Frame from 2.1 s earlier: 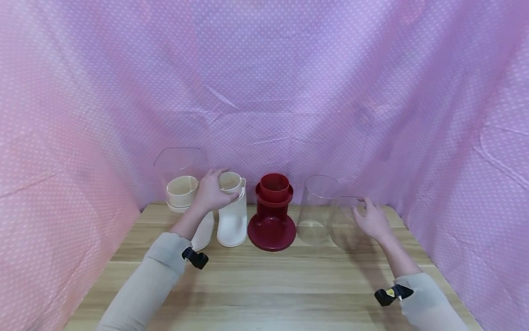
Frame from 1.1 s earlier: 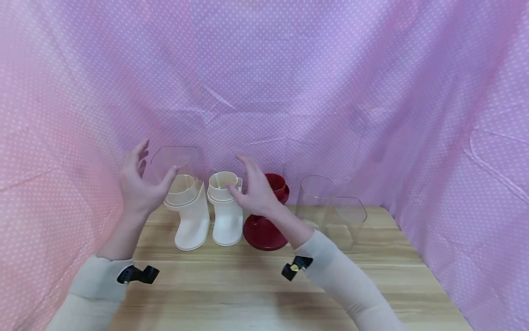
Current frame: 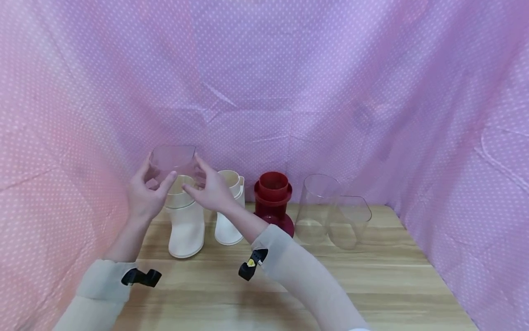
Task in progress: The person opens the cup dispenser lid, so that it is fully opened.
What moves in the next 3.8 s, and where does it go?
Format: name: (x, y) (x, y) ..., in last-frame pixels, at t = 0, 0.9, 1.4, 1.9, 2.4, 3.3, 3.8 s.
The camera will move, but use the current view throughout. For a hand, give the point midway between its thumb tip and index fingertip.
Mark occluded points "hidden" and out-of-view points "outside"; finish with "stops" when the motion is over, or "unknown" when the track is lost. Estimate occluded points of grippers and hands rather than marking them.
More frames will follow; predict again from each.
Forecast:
cream cup dispenser base: (184, 217) (265, 241) (278, 261) stops
clear plastic dispenser lid: (177, 176) (266, 192) (283, 218) (284, 224) stops
left hand: (159, 161) (245, 192) (265, 218) (264, 224) (261, 212) (268, 226) (269, 231)
right hand: (184, 169) (287, 191) (303, 218) (303, 225) (304, 217) (303, 218) (303, 213)

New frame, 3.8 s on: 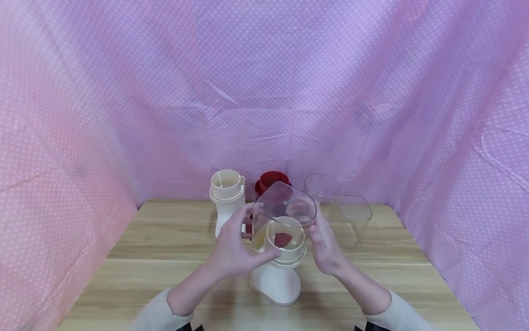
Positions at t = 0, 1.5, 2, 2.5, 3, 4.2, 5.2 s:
clear plastic dispenser lid: (284, 221) (284, 223) (283, 223) (283, 219) (283, 216) (293, 194) (394, 181)
left hand: (270, 229) (269, 233) (271, 245) (271, 246) (269, 246) (267, 245) (279, 242)
right hand: (304, 211) (301, 218) (286, 188) (254, 207) (257, 209) (282, 181) (400, 155)

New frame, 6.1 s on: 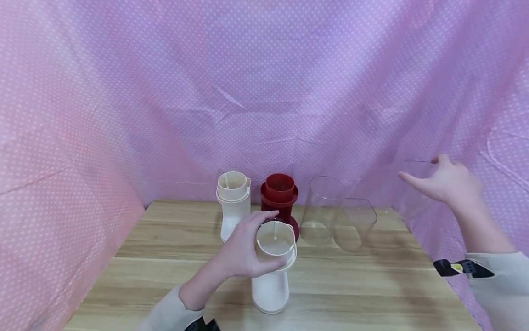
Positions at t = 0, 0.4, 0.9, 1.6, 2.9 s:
cream cup dispenser base: (273, 267) (274, 267) (274, 266) (277, 270) (213, 244)
clear plastic dispenser lid: (411, 190) (403, 207) (391, 221) (388, 227) (386, 228)
left hand: (280, 238) (281, 242) (281, 242) (284, 245) (209, 214)
right hand: (424, 166) (415, 181) (402, 199) (396, 203) (393, 211)

